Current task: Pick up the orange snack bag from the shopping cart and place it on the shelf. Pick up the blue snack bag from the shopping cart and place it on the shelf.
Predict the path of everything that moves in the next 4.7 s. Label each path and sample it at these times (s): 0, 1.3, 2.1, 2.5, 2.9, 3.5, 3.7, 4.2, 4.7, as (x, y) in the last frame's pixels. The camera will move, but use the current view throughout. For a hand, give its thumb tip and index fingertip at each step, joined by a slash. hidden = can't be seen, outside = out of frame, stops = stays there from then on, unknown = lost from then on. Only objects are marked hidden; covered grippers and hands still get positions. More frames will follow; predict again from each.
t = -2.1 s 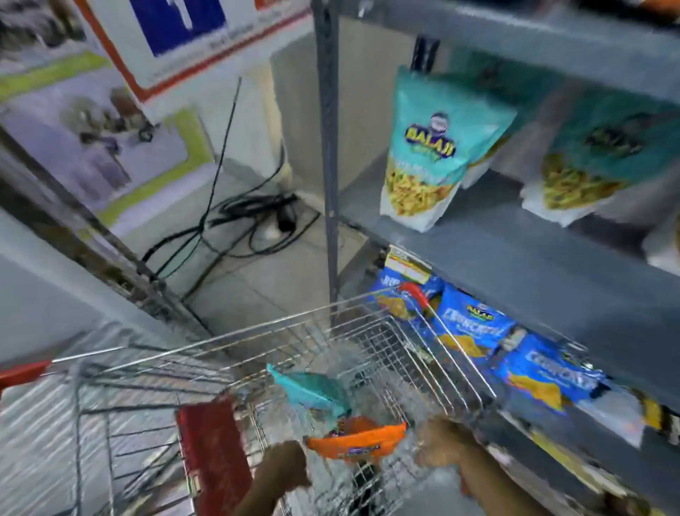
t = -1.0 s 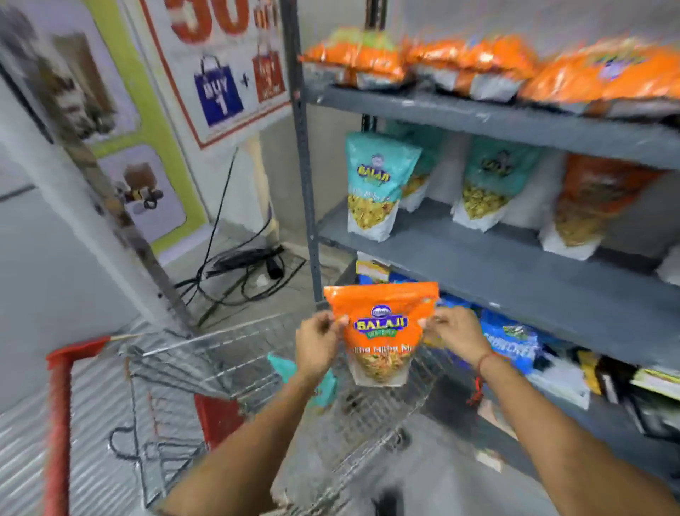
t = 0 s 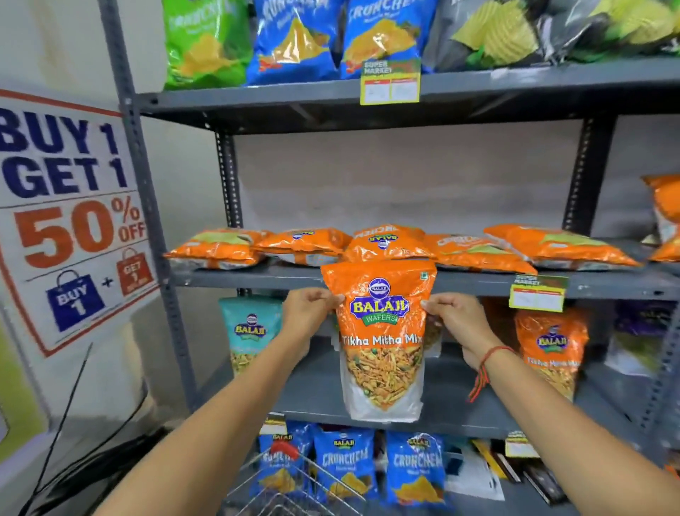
orange Balaji Tikha Mitha Mix pouch: (380, 338) (440, 351) hidden hidden hidden (438, 355) stops
teal Balaji Khatta Mitha Mix pouch: outside outside outside outside outside outside (258, 437) (309, 293) (324, 321)
left hand: (345, 296)/(340, 305) (397, 332)/(393, 331) outside outside outside outside (212, 428)/(204, 437) (261, 256)/(257, 256) (283, 282)/(283, 279)
right hand: (420, 303)/(417, 306) (460, 327)/(477, 328) outside outside outside (269, 503)/(269, 494) (289, 409)/(292, 395) (341, 250)/(339, 241) (355, 281)/(355, 271)

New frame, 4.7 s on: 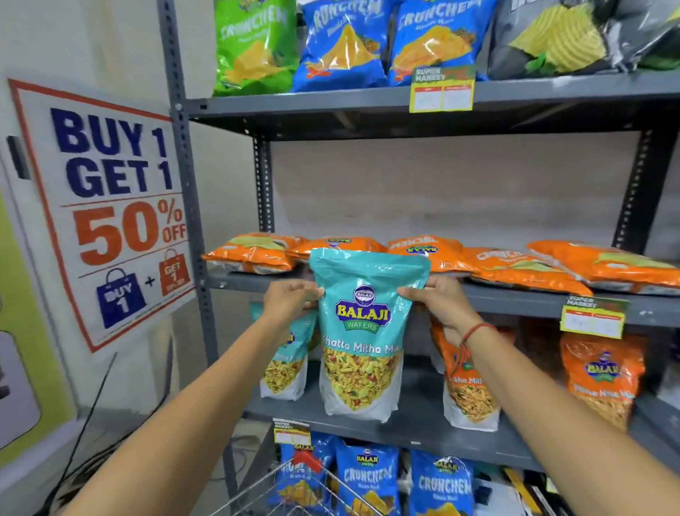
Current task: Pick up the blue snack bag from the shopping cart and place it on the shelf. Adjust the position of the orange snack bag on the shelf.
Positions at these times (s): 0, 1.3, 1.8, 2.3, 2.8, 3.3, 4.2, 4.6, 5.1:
teal Balaji Khatta Mitha Mix pouch: (362, 333) (380, 367) (376, 366) (378, 360) stops
left hand: (323, 291)/(323, 288) (374, 394)/(355, 381) (365, 405)/(352, 388) (401, 375)/(394, 369) (454, 416)/(439, 397) (461, 408)/(453, 394) (580, 436)/(553, 412) (587, 432)/(564, 415) (573, 427)/(543, 410)
right hand: (398, 293)/(397, 283) (391, 401)/(403, 379) (375, 404)/(384, 389) (414, 396)/(428, 377) (495, 419)/(512, 404) (476, 419)/(484, 403) (619, 441)/(642, 428) (605, 441)/(606, 422) (595, 431)/(637, 422)

